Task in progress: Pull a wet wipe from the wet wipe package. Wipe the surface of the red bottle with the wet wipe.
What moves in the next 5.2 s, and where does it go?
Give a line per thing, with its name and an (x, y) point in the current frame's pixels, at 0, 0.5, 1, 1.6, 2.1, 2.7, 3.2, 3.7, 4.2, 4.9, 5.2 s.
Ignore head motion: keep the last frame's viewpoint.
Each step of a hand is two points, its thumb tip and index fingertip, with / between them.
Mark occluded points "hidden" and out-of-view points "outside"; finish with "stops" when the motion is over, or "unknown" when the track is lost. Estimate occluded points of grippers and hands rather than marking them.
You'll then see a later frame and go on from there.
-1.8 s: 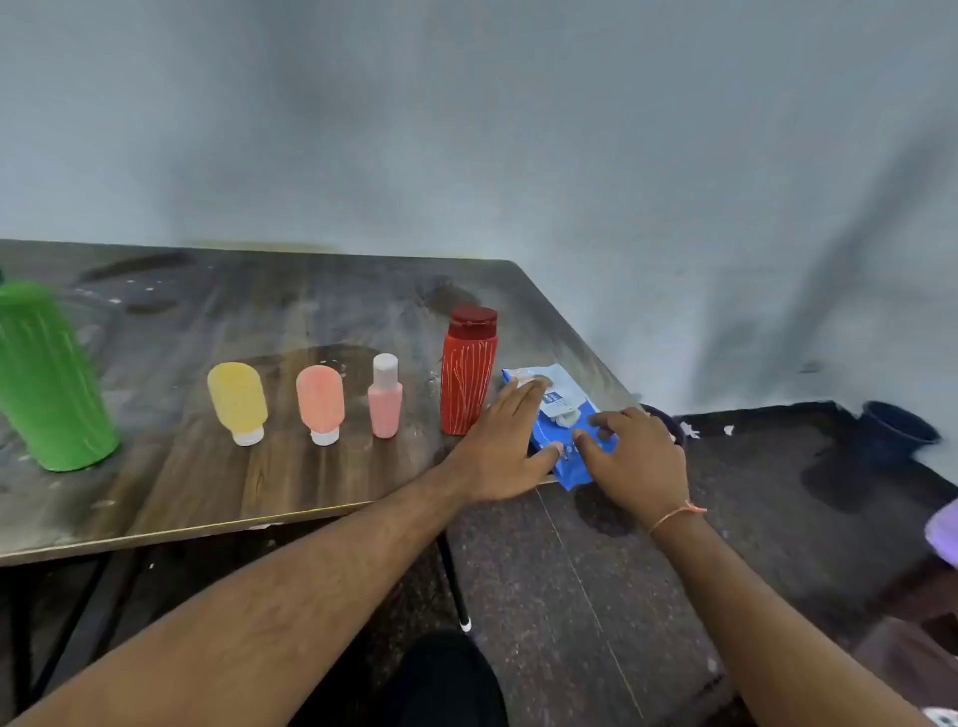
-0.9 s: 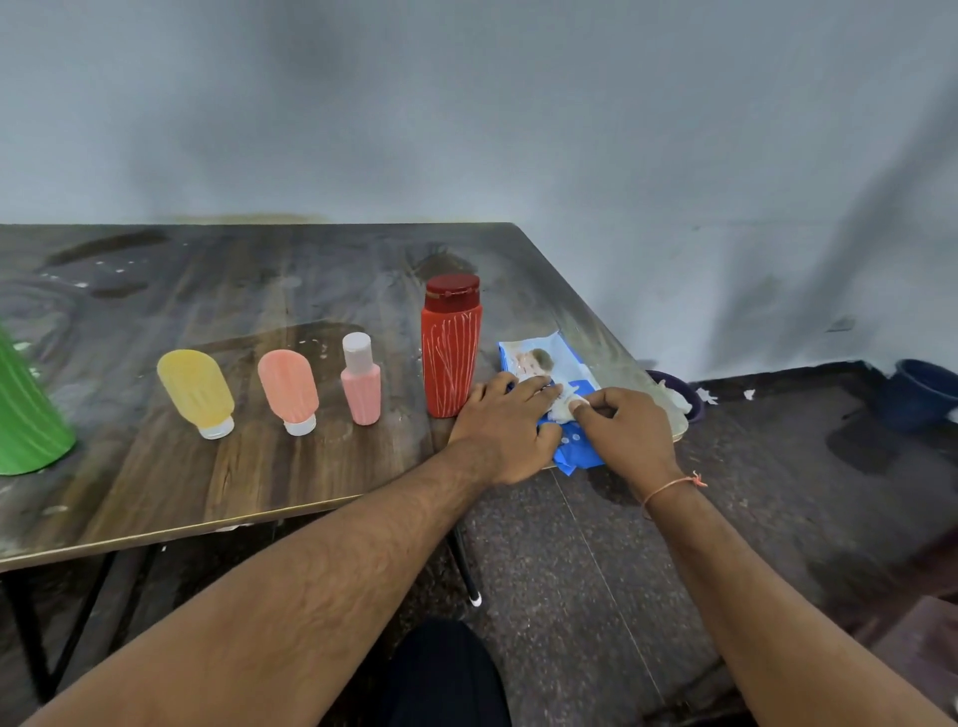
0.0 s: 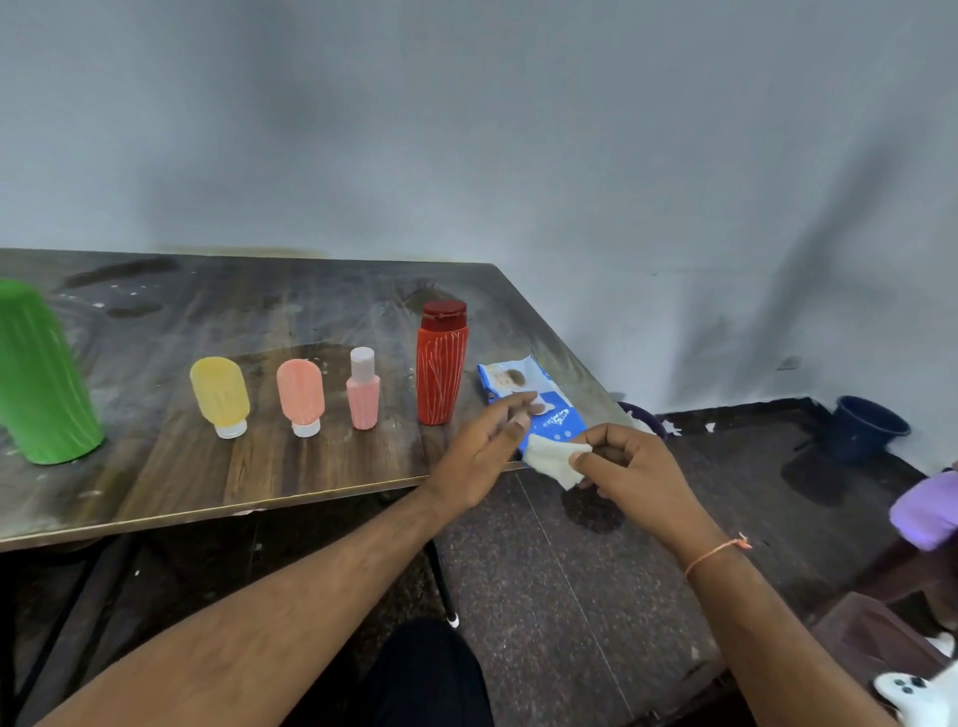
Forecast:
white wet wipe: (557, 460) (460, 447) (439, 421) (489, 414) (475, 418) (430, 423) (221, 436) (148, 484) (157, 486) (152, 482) (141, 483)
red bottle: (440, 363) (440, 363) (440, 363) (440, 363) (450, 363) (294, 411) (100, 426) (131, 405) stops
left hand: (526, 420)/(536, 401) (455, 453)/(462, 452) (431, 426)/(428, 418) (414, 359)/(440, 363) (438, 345)/(465, 366) (247, 388)/(327, 393) (29, 388)/(157, 405) (77, 371)/(180, 400) stops
right hand: (573, 457)/(570, 454) (465, 448)/(460, 439) (441, 423)/(443, 419) (495, 408)/(491, 394) (476, 409)/(473, 392) (433, 420)/(427, 411) (215, 441)/(216, 427) (164, 488)/(145, 479) (167, 486)/(159, 483) (170, 483)/(137, 474) (163, 485)/(130, 476)

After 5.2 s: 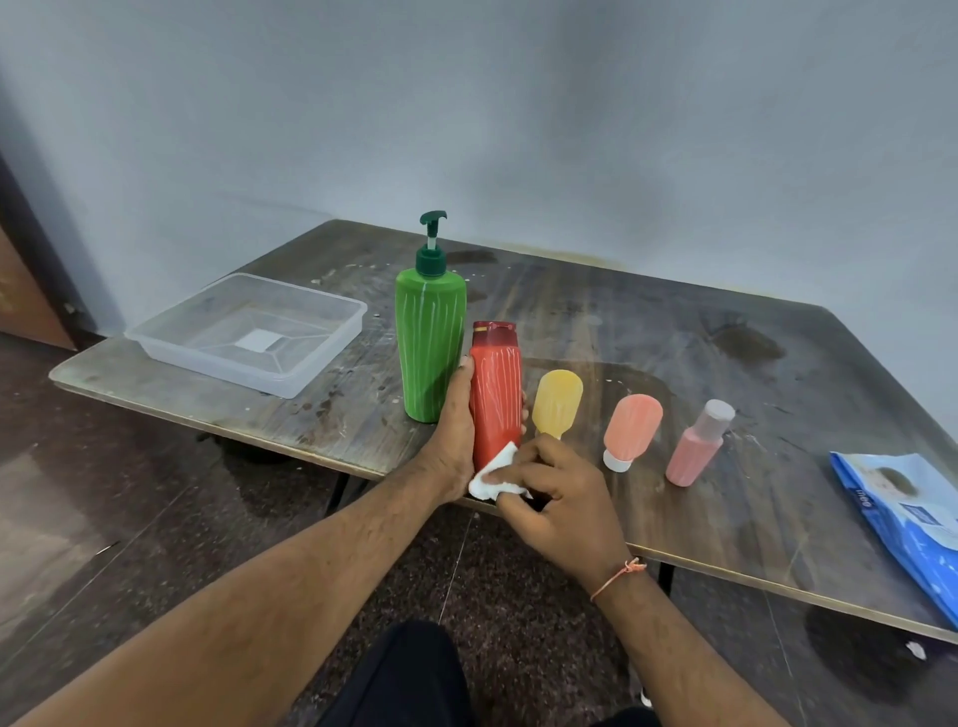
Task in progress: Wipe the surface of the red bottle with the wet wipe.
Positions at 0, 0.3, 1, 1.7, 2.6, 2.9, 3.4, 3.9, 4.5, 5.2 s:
white wet wipe: (494, 474) (491, 466) (506, 472) (519, 472) (525, 454) (524, 448) (523, 428) (530, 432) (522, 431) (508, 435)
right hand: (507, 481)/(489, 465) (508, 476)/(485, 457) (519, 474)/(495, 468) (524, 472)/(510, 473) (527, 453)/(510, 453) (530, 450)/(513, 446) (536, 441)/(516, 425) (537, 440)/(518, 430) (535, 439)/(513, 427) (528, 447)/(503, 433)

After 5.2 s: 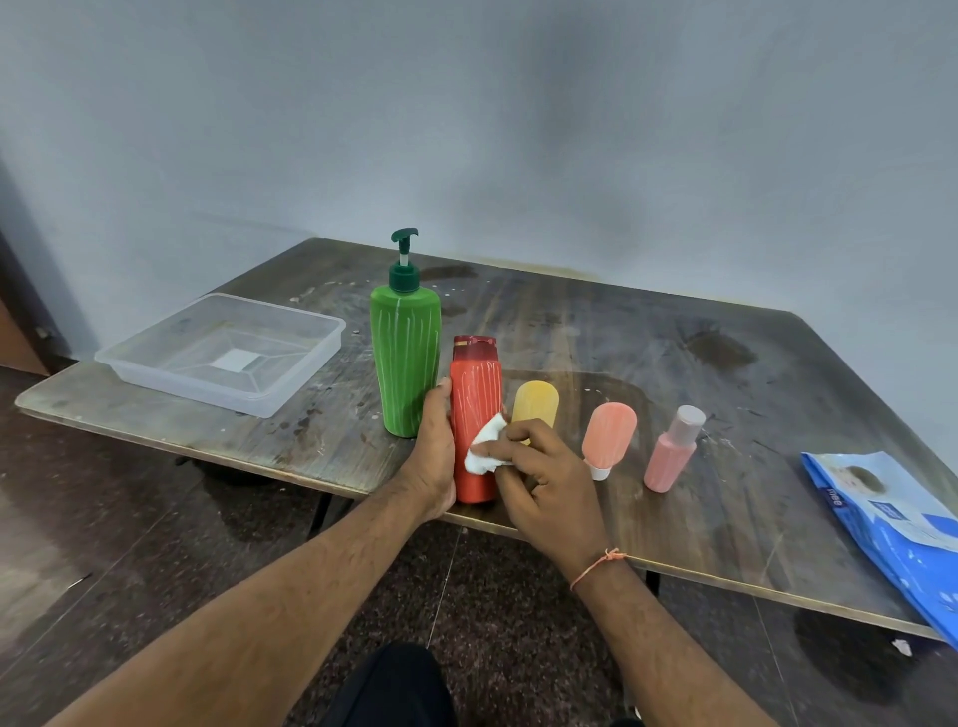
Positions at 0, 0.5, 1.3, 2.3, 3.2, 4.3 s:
white wet wipe: (486, 447) (492, 438) (483, 456) (478, 447) (476, 433) (472, 395)
right hand: (506, 459)/(481, 445) (514, 452)/(487, 435) (503, 465)/(478, 454) (490, 459)/(478, 445) (490, 446)/(476, 436) (490, 412)/(474, 399)

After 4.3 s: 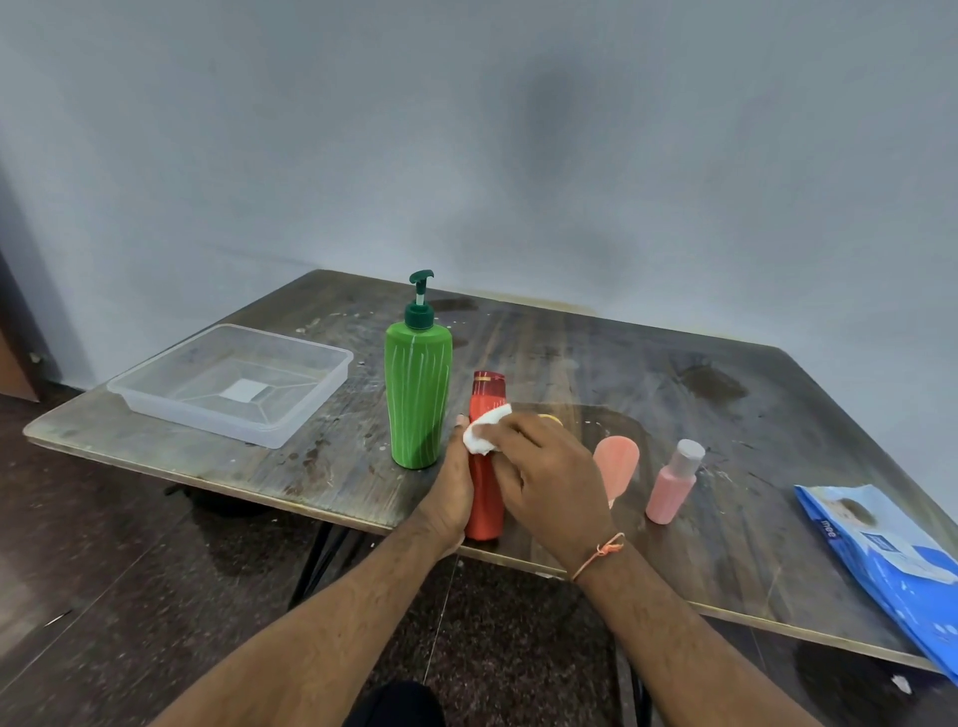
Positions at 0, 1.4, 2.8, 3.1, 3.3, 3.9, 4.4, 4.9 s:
white wet wipe: (484, 429) (516, 415) (512, 418) (512, 430) (500, 452) (494, 463) (508, 454) (507, 481)
left hand: (468, 420)/(520, 434) (471, 412)/(519, 432) (464, 407)/(527, 448) (457, 409)/(526, 438) (457, 412)/(516, 436) (454, 415)/(509, 441) (455, 418)/(505, 444) (458, 417)/(506, 450)
right hand: (500, 445)/(485, 433) (526, 428)/(513, 416) (524, 432)/(512, 419) (521, 440)/(510, 433) (506, 462)/(494, 456) (503, 477)/(490, 467) (518, 468)/(505, 459) (513, 493)/(500, 484)

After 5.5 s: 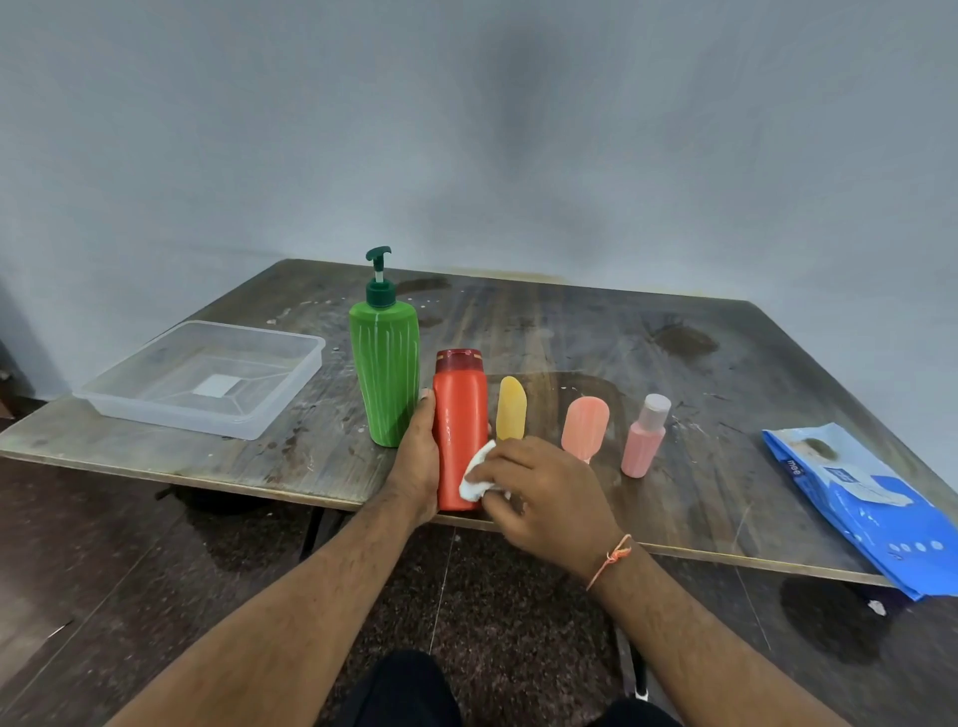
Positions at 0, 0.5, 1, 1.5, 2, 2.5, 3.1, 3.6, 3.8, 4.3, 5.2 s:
white wet wipe: (477, 474) (485, 466) (475, 468) (461, 432) (467, 408) (461, 412) (479, 403) (468, 470) (476, 486) (514, 490) (501, 481)
left hand: (428, 391)/(485, 427) (430, 392)/(489, 429) (435, 393)/(493, 428) (438, 393)/(491, 420) (436, 394)/(490, 409) (436, 392)/(490, 406) (428, 389)/(491, 409) (432, 387)/(491, 430) (429, 386)/(491, 430) (430, 385)/(491, 409) (414, 384)/(486, 388)
right hand: (488, 486)/(474, 476) (497, 481)/(484, 472) (479, 477)/(472, 471) (476, 446)/(461, 441) (476, 419)/(465, 418) (469, 421)/(457, 419) (489, 417)/(474, 410) (472, 486)/(457, 476) (481, 503)/(465, 493) (508, 482)/(502, 481) (497, 483)/(490, 469)

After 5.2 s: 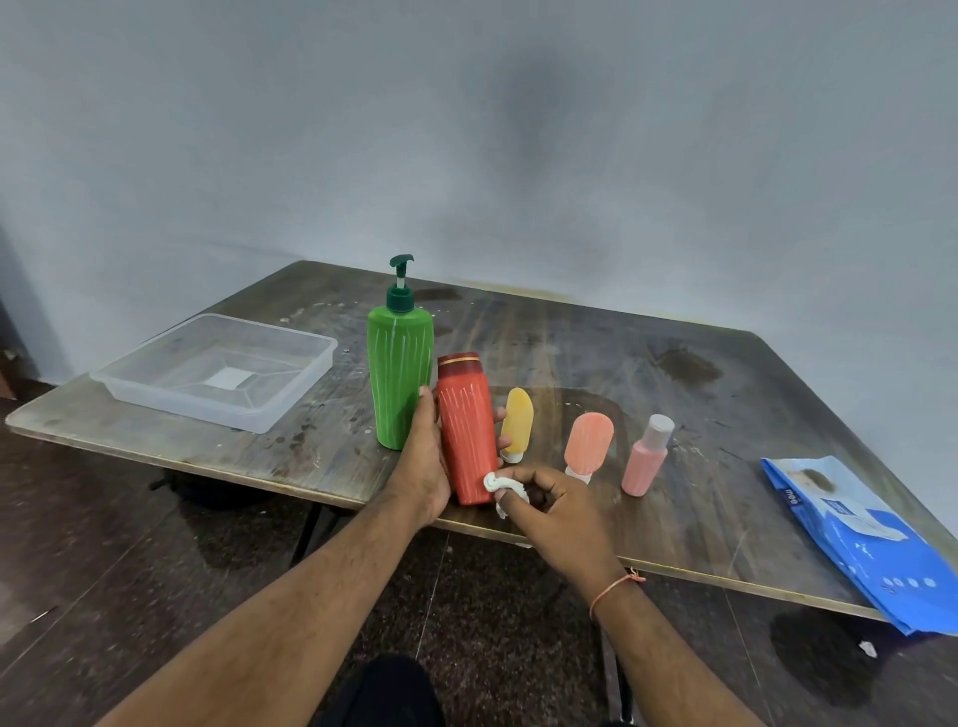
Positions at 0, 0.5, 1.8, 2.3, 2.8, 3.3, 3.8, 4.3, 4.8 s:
white wet wipe: (504, 490) (491, 482) (480, 483) (469, 486) (458, 467) (471, 469) (467, 470) (486, 449) (467, 443)
left hand: (425, 389)/(495, 398) (427, 390)/(495, 423) (439, 395)/(490, 429) (445, 397)/(491, 429) (447, 397)/(481, 422) (441, 393)/(489, 430) stops
right hand: (500, 492)/(494, 477) (491, 485)/(482, 464) (485, 495)/(473, 484) (469, 496)/(464, 491) (464, 487)/(456, 485) (481, 484)/(470, 477) (478, 486)/(462, 478) (488, 460)/(481, 458) (470, 455)/(460, 452)

